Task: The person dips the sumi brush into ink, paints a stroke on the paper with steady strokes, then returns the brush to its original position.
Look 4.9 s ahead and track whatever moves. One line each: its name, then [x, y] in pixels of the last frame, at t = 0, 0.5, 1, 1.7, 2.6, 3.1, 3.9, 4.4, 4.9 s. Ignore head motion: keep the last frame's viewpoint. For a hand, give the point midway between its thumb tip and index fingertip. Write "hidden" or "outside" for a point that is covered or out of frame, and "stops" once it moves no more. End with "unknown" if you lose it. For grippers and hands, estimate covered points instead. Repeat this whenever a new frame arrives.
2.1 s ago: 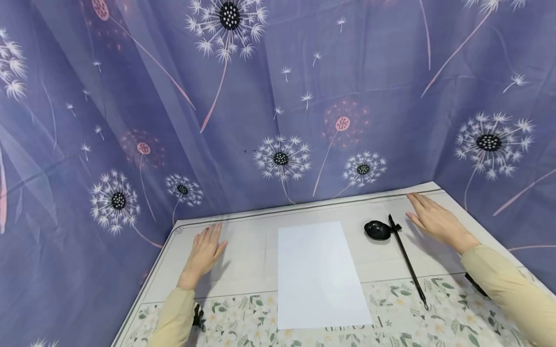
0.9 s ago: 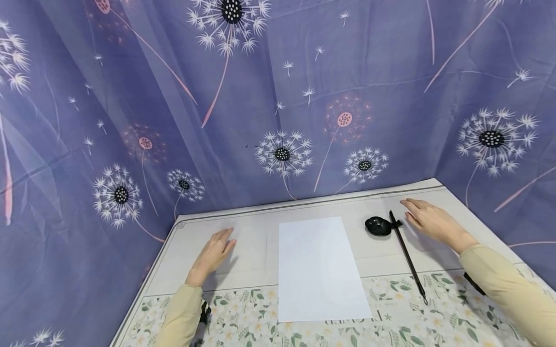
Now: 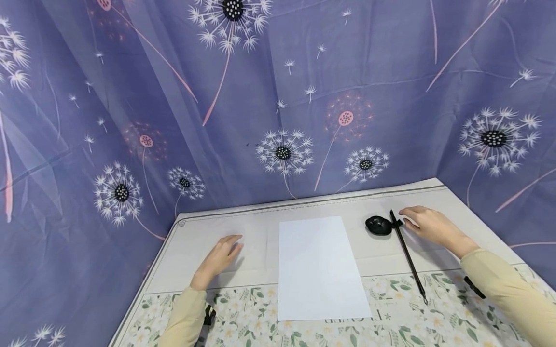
left hand: [245, 240] [248, 243] [254, 245] [260, 248] [270, 253] [276, 258] [284, 266] stops
right hand: [406, 217] [405, 221] [404, 223] [402, 228] [404, 236] [405, 240] [405, 245] stops

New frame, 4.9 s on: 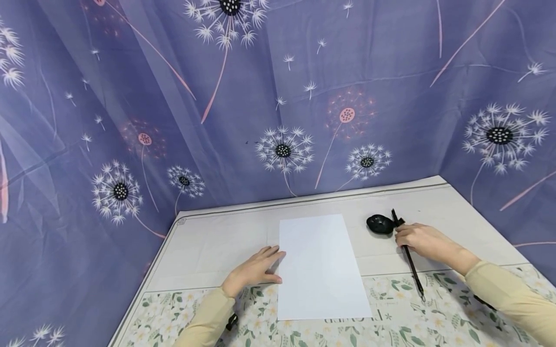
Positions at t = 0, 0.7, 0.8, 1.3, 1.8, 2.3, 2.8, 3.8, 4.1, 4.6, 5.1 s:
dark-handled sumi brush: [407, 252] [399, 250] [398, 249] [392, 241] [385, 235] [383, 226] [386, 217] [397, 197] [401, 193] [413, 192] [413, 195]
right hand: [406, 245] [401, 241] [401, 239] [399, 234] [391, 230] [390, 226] [388, 220] [398, 203] [399, 199] [407, 197] [407, 200]

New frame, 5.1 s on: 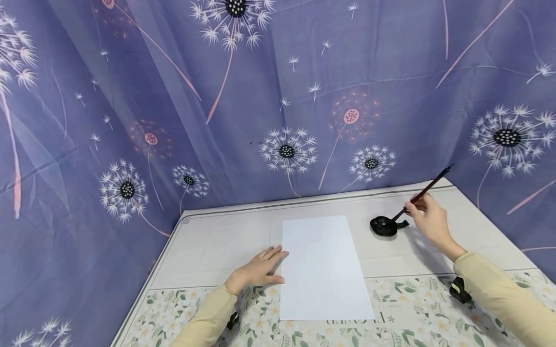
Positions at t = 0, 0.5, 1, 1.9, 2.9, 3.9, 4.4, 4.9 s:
right hand: [412, 202] [412, 201] [411, 203] [405, 206] [413, 206] [410, 200] [417, 194] [420, 192]

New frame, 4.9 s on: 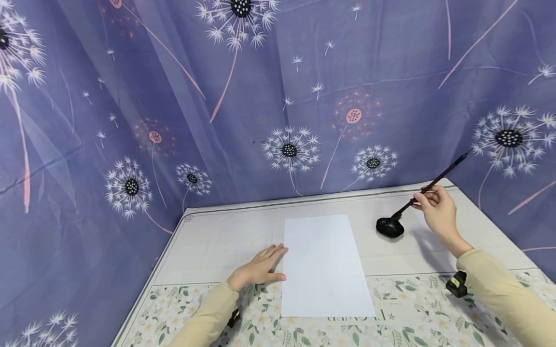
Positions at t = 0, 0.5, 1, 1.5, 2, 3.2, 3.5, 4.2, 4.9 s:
dark-handled sumi brush: [424, 191] [422, 190] [418, 184] [414, 183] [409, 183] [390, 185] [387, 185] [376, 187] [364, 187]
right hand: [422, 192] [421, 191] [415, 188] [410, 187] [403, 187] [384, 190] [381, 191] [371, 192] [359, 194]

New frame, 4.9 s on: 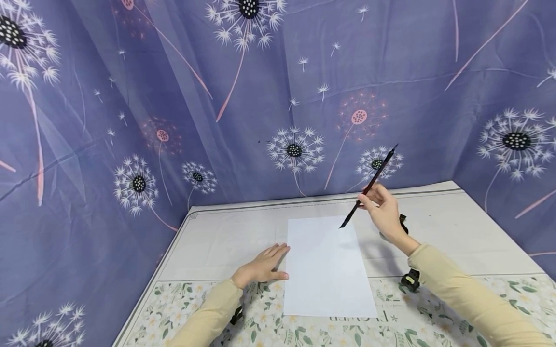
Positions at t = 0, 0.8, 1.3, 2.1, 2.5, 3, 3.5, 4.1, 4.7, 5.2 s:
dark-handled sumi brush: [368, 188] [354, 191] [347, 195] [336, 201] [331, 205] [325, 209] [321, 212] [319, 216] [318, 221] [316, 224]
right hand: [363, 195] [350, 198] [344, 202] [332, 208] [327, 212] [321, 218] [318, 220] [316, 224] [315, 227] [313, 231]

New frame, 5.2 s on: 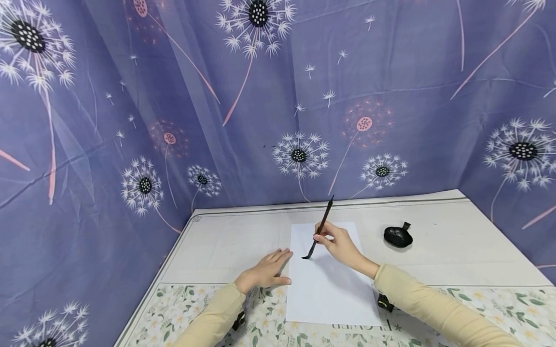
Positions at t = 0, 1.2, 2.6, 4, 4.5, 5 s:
dark-handled sumi brush: [320, 229] [322, 227] [336, 227] [363, 210] [384, 204] [406, 203]
right hand: [317, 236] [320, 234] [336, 234] [359, 217] [378, 210] [398, 207]

